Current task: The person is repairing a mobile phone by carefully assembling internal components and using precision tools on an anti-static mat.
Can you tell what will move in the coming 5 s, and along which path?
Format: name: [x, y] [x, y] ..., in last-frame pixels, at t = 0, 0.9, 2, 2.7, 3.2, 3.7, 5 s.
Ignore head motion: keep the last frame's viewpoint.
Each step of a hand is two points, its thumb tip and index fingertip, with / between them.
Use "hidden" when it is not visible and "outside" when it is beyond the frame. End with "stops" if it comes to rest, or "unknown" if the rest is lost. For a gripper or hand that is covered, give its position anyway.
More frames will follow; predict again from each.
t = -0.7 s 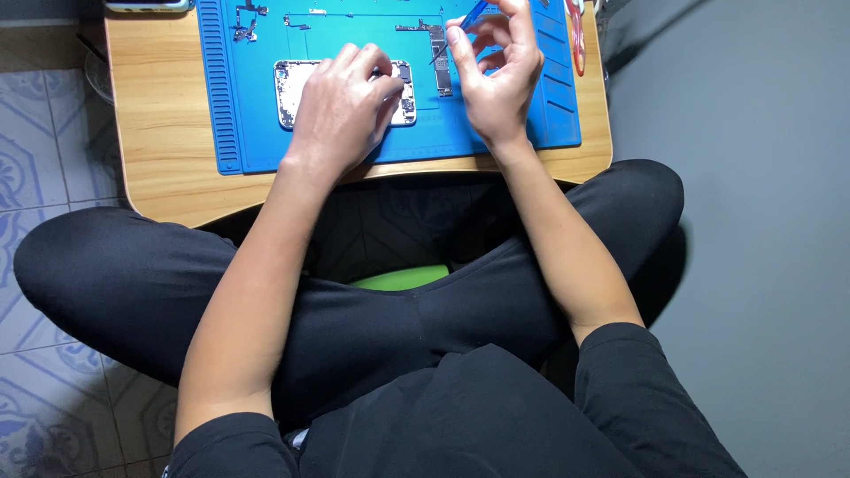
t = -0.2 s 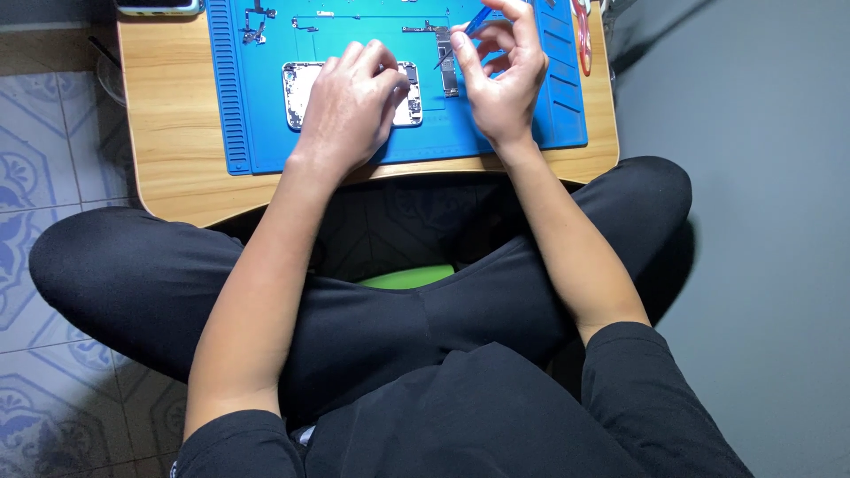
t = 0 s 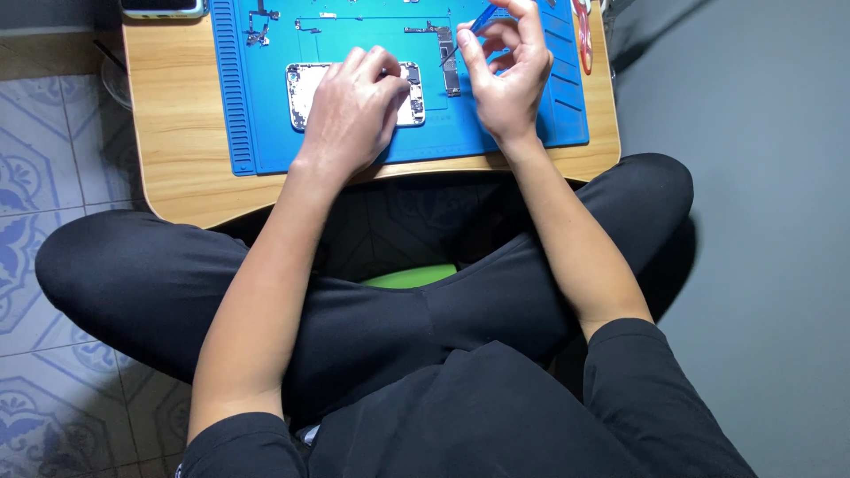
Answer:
blue precision screwdriver: [478, 24] outside hidden hidden outside stops
small metal phone bracket: hidden outside outside outside outside [548, 5] [412, 64]
left hand: [397, 92]/[398, 89] [398, 92]/[400, 62] [394, 89]/[397, 60] [402, 93]/[412, 67] [398, 95]/[411, 66] [394, 97]/[405, 51] [387, 81]/[387, 83]
right hand: [462, 34]/outside outside outside/[506, 6] outside outside outside [421, 56]/[418, 53]

